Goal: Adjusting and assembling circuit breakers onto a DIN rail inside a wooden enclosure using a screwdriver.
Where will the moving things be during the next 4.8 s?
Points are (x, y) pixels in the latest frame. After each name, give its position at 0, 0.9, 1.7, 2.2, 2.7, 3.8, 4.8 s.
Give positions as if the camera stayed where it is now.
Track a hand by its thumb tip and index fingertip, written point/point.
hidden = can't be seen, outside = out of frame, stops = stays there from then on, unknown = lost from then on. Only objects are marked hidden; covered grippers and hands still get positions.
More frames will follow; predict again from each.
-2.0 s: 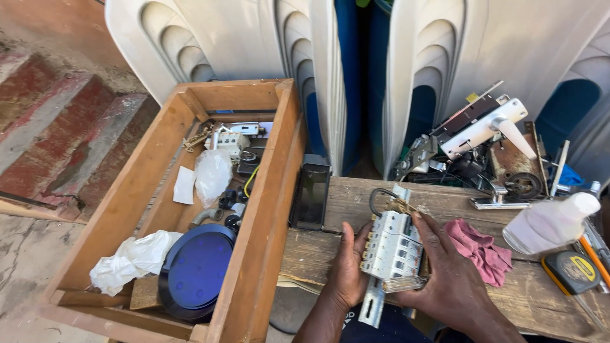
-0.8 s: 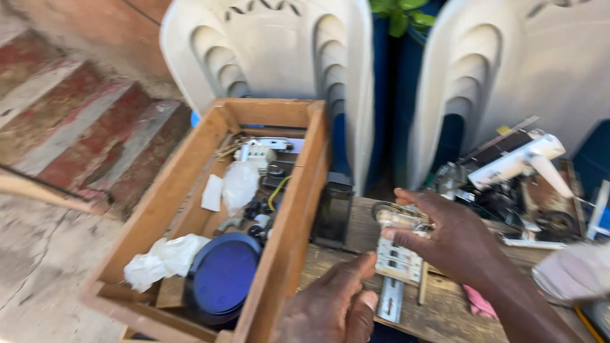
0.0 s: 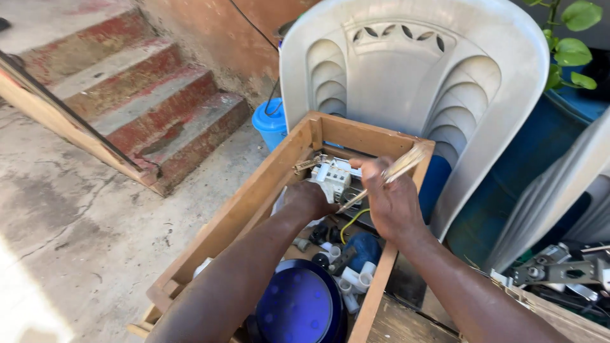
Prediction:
clear-handled screwdriver: (400, 168) (508, 166) outside hidden hidden outside outside
translucent plastic bag of small white parts: (284, 202) (426, 183) outside outside stops
small white and red card: (308, 224) (308, 224) (308, 224) (308, 224) (302, 217) (590, 313) outside
black plastic pipe fitting with white tag: (320, 233) (320, 233) (320, 233) (320, 233) (320, 233) (317, 222) outside
left hand: (339, 207)/(312, 201) (397, 182)/(406, 169) outside/(470, 328) (301, 210)/(299, 205) (305, 203)/(298, 198) (316, 229)/(326, 222) outside
right hand: (369, 163)/(351, 157) (460, 173)/(436, 164) outside unknown

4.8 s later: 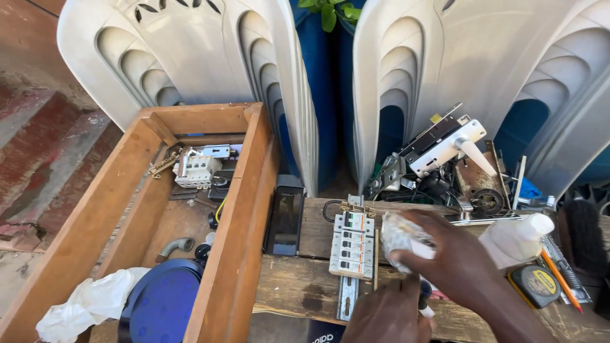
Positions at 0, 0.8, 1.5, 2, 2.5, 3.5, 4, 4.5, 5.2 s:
row of white circuit breakers on a DIN rail: (353, 246) (363, 239) (124, 193) (120, 220) (131, 217) (151, 214) (162, 208) stops
clear-handled screwdriver: (410, 232) (369, 227) (126, 146) (109, 193) (124, 190) (148, 176) (175, 154) (173, 162) (173, 163)
left hand: (428, 315)/(411, 271) (104, 238)/(129, 228) (134, 247)/(162, 230) (42, 188)/(71, 200) (126, 244)/(114, 229) (137, 216)/(143, 205) (161, 202)/(145, 200) (156, 203)/(142, 196) (161, 207)/(146, 197)
right hand: (396, 257)/(403, 212) (360, 265)/(364, 195) (122, 219)/(123, 123) (100, 231)/(121, 174) (115, 232)/(142, 182) (165, 196)/(163, 191) (189, 163)/(196, 157) (189, 175)/(196, 156) (183, 171)/(191, 153)

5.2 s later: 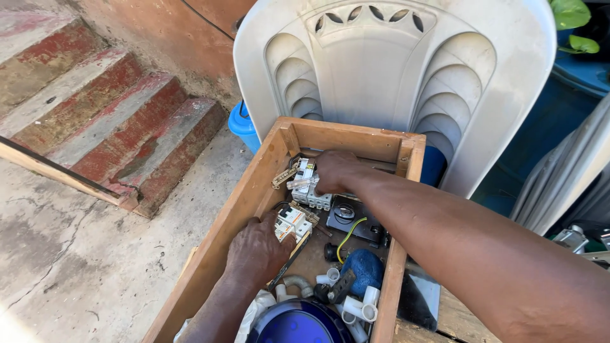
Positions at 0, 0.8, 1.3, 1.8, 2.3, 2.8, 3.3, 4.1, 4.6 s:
row of white circuit breakers on a DIN rail: (291, 231) (287, 231) (287, 230) (294, 219) (295, 219) (294, 223) (296, 219) (296, 223) (295, 229)
clear-handled screwdriver: (303, 182) (305, 178) (303, 191) (302, 172) (303, 168) (302, 170) (302, 170) (304, 160) (296, 151)
short breaker block on a DIN rail with brass terminal bar: (309, 186) (308, 184) (304, 181) (302, 165) (303, 161) (302, 161) (304, 163) (303, 157) (299, 137)
left hand: (292, 232)/(274, 214) (289, 235)/(273, 216) (290, 235)/(273, 215) (298, 226)/(276, 201) (298, 229)/(275, 210) (300, 228)/(267, 220) (302, 227)/(272, 217) (302, 235)/(276, 235) (297, 234)/(274, 237)
right hand: (313, 195)/(320, 175) (316, 196)/(317, 163) (316, 203)/(318, 167) (316, 183)/(319, 145) (315, 183)/(321, 144) (315, 182)/(321, 143) (315, 183)/(320, 145) (314, 179)/(322, 134) (323, 180)/(319, 104)

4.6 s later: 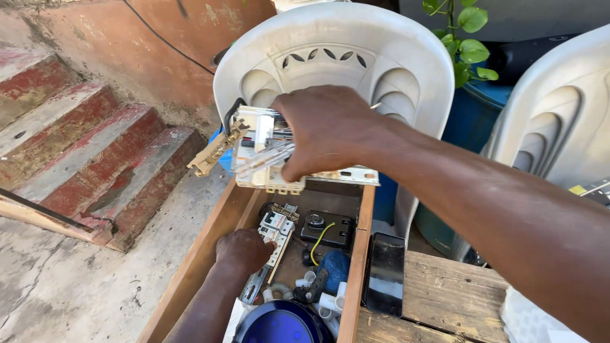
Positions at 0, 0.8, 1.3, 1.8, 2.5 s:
row of white circuit breakers on a DIN rail: (273, 236) (274, 240) (283, 237) (327, 242) (327, 242)
clear-handled screwdriver: (266, 159) (571, 333) (564, 340) (555, 335) (589, 334)
short breaker block on a DIN rail with brass terminal bar: (269, 150) (545, 299) (565, 325) (558, 319) (577, 331)
left hand: (275, 243)/(254, 248) (272, 238)/(248, 241) (281, 235)/(263, 215) outside (534, 308)/(502, 272)
right hand: (287, 179)/(283, 124) outside/(560, 251) outside/(574, 290) outside/(570, 289) outside/(597, 306)

